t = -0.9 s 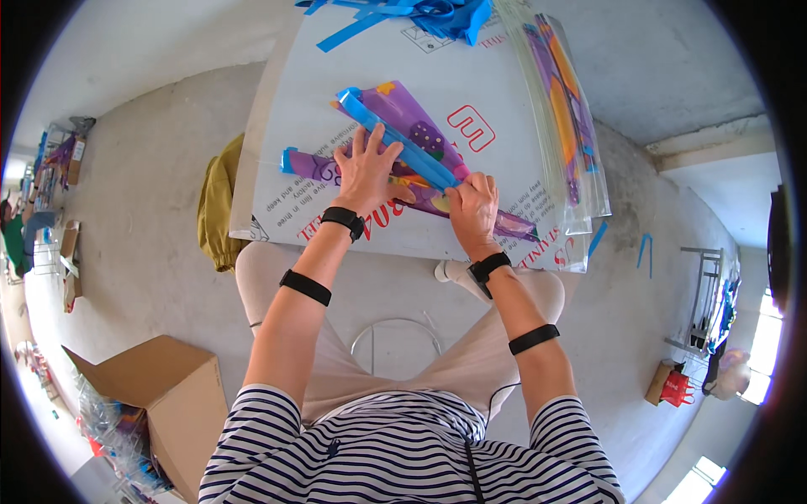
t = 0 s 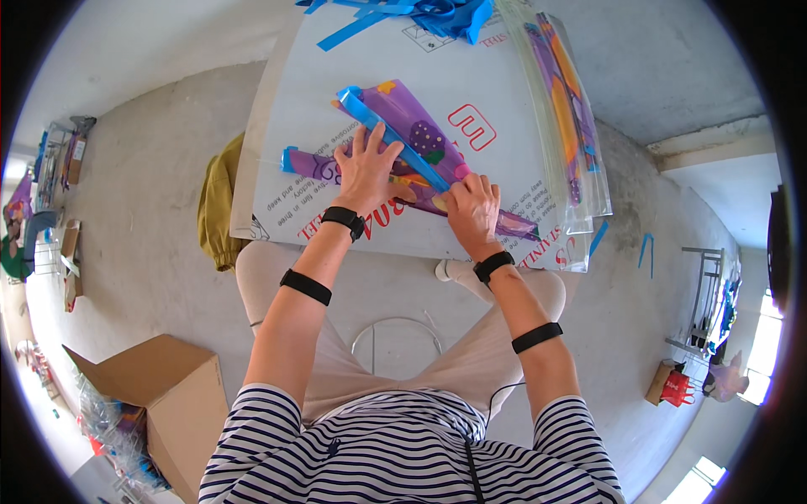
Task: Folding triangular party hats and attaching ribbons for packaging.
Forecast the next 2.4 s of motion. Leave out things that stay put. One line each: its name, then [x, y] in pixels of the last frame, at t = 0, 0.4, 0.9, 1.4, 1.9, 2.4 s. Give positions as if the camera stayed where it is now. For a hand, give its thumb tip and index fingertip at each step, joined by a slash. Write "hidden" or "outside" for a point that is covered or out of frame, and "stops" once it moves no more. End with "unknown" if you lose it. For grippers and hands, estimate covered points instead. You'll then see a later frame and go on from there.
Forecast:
right hand: [446, 198]/[455, 200] [450, 188]/[473, 169] [447, 192]/[460, 171] [455, 189]/[459, 176] [448, 194]/[445, 185] [444, 198]/[435, 180]

